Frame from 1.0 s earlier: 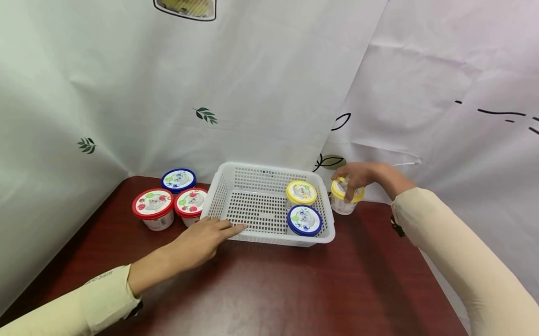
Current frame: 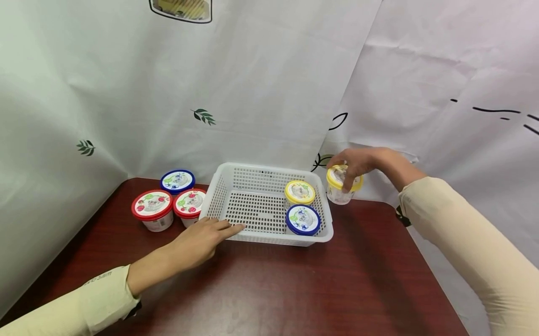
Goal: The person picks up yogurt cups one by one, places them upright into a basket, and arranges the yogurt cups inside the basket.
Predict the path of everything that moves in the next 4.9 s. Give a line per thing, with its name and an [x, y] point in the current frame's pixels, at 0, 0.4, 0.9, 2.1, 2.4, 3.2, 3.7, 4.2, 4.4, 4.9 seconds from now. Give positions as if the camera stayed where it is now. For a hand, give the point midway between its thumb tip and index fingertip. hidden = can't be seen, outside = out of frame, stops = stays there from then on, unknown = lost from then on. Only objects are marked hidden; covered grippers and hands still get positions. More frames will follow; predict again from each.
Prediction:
yogurt cup with yellow lid: [344, 184] [340, 182] [333, 182] [309, 190] [303, 192] [290, 201] [277, 204] [269, 209] [268, 211] [269, 216]
right hand: [334, 181] [330, 180] [322, 180] [298, 188] [292, 191] [274, 203] [263, 207] [255, 211] [256, 215] [256, 219]

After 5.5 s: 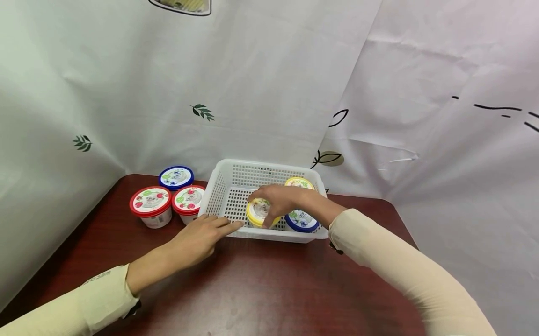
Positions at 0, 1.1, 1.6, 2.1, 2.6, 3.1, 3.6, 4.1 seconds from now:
left hand: [223, 234] [231, 231] [212, 212] [184, 197] [166, 202] [164, 203] [154, 207] [147, 215]
right hand: [251, 216] [255, 211] [269, 208] [288, 220] [304, 234] [311, 240] stops

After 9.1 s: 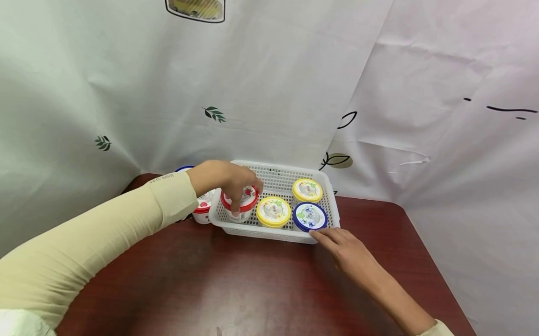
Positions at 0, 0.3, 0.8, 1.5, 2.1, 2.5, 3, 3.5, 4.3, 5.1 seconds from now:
left hand: [245, 207] [245, 209] [245, 213] [248, 214] [247, 214] [248, 213] [247, 211] [237, 200] [208, 188] [198, 195]

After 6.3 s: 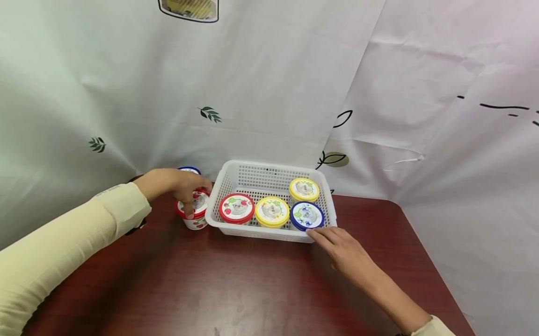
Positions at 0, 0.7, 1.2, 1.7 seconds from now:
yogurt cup with red lid: [193, 208] [192, 210] [188, 210] [179, 197]
left hand: [197, 209] [203, 211] [196, 212] [186, 197]

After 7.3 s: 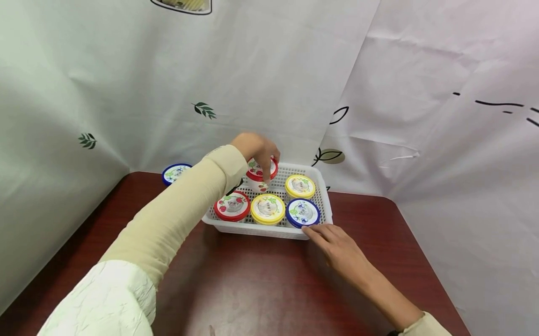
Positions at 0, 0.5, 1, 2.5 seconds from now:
yogurt cup with red lid: [261, 175] [265, 178] [268, 181] [268, 187]
left hand: [270, 172] [275, 177] [277, 181] [277, 187]

